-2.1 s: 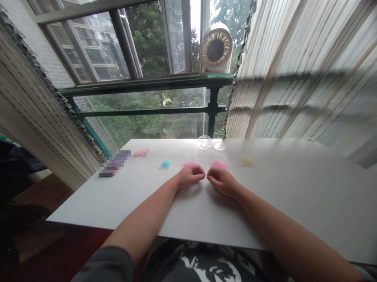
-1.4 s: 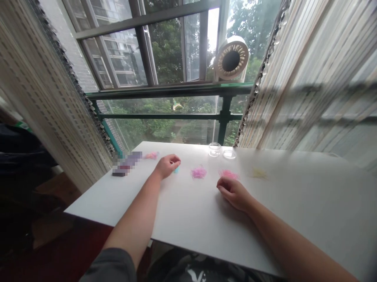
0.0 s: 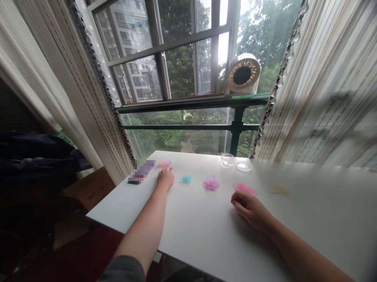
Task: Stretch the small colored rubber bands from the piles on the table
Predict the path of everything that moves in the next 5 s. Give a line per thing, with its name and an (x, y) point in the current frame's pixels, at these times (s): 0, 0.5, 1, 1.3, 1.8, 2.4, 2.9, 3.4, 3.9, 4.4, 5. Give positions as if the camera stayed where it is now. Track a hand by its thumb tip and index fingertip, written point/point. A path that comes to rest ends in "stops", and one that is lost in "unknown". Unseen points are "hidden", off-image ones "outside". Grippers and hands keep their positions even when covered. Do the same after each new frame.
small pink rubber band: hidden hidden (167, 163) (169, 163) (172, 165) (173, 167) (178, 165) (233, 187) (232, 194) (230, 190) (231, 194)
left hand: (170, 173)/(172, 168) (176, 168)/(173, 164) (167, 166)/(168, 162) (168, 165)/(169, 162) (173, 166)/(170, 162) (172, 168)/(172, 165) (179, 165)/(176, 162) (235, 189)/(232, 179) (231, 196)/(232, 187) (223, 190)/(226, 184) (229, 196)/(229, 191)
right hand: (234, 204)/(234, 206) (233, 204)/(234, 206) (233, 203)/(234, 206) (234, 203)/(234, 207) (234, 203)/(234, 206) (234, 204)/(235, 207) (233, 203)/(234, 206) (233, 198)/(232, 193) (234, 195)/(235, 197) stops

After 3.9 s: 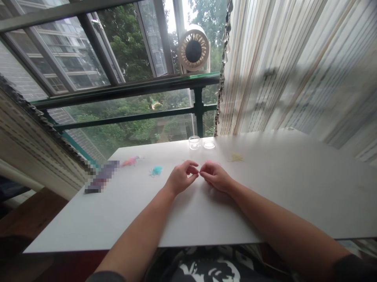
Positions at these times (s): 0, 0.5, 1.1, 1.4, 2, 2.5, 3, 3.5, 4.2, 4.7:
small pink rubber band: (199, 173) (197, 170) (198, 173) (198, 173) (198, 174) (202, 172) (213, 161) (213, 162) hidden hidden
left hand: (198, 175)/(198, 167) (191, 172)/(193, 166) (196, 176)/(197, 172) (196, 176)/(196, 172) (195, 175)/(195, 170) (166, 156)/(165, 154) (174, 160)/(173, 158) (174, 161)/(174, 159) (174, 161)/(173, 158) (180, 166)/(181, 165)
right hand: (200, 174)/(202, 175) (201, 172)/(203, 174) (201, 174)/(203, 175) (201, 174)/(203, 176) (201, 175)/(203, 176) (203, 173)/(204, 175) (216, 161)/(214, 162) (215, 163)/(213, 164) (222, 157)/(216, 157) (203, 176)/(206, 180)

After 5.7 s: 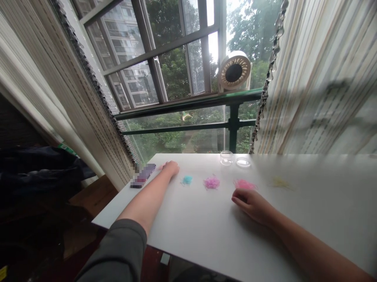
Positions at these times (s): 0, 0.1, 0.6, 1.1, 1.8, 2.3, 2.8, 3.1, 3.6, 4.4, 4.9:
small purple rubber band: hidden hidden (178, 167) (181, 168) (212, 176) (231, 193) stops
left hand: (179, 168)/(178, 168) (179, 168)/(178, 167) (176, 168)/(178, 168) (180, 170)/(181, 169) (211, 176)/(211, 176) (233, 194)/(229, 192) (232, 198)/(230, 194) (232, 198)/(231, 193) (230, 198)/(231, 197) (228, 195)/(230, 196) (229, 195)/(231, 196)
right hand: (233, 200)/(237, 204) (233, 199)/(237, 205) (234, 199)/(236, 204) (233, 199)/(236, 204) (234, 200)/(234, 201) (234, 196)/(231, 192) (235, 199)/(236, 201) (234, 199)/(236, 200) stops

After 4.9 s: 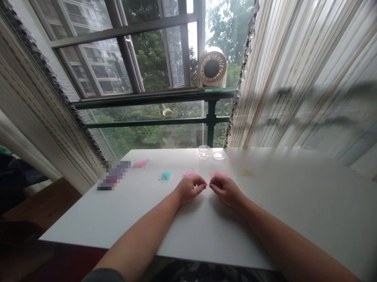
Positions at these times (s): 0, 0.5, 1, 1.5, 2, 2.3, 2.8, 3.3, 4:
small purple rubber band: (208, 186) (207, 186) (206, 185) (191, 176) (189, 176) (188, 175) hidden hidden hidden
left hand: (205, 187)/(206, 187) (204, 187)/(206, 187) (203, 186)/(204, 186) (190, 177)/(191, 177) (188, 177)/(190, 176) (187, 175)/(189, 174) (184, 172)/(189, 171) stops

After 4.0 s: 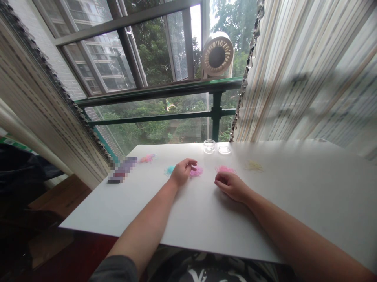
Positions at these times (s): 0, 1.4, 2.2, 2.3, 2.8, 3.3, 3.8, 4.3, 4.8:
left hand: (190, 167)/(197, 163) (173, 160)/(177, 155) (183, 172)/(185, 168) (184, 173)/(186, 169) (199, 200)/(194, 195) (197, 183)/(191, 183) (194, 172)/(190, 178) (195, 180)/(197, 180) (187, 176)/(188, 171)

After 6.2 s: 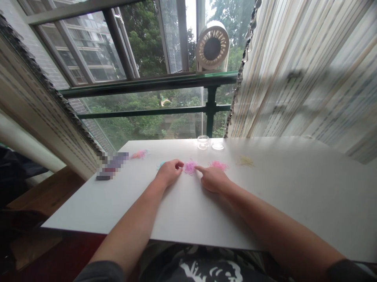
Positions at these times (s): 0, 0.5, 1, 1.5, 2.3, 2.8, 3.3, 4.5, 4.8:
right hand: (205, 178)/(196, 168) (206, 179)/(199, 173) (206, 178)/(204, 175) (204, 179)/(199, 178) (203, 175)/(199, 170) (204, 175)/(199, 168) (203, 172)/(202, 174) (229, 162)/(223, 162) (238, 156)/(232, 156)

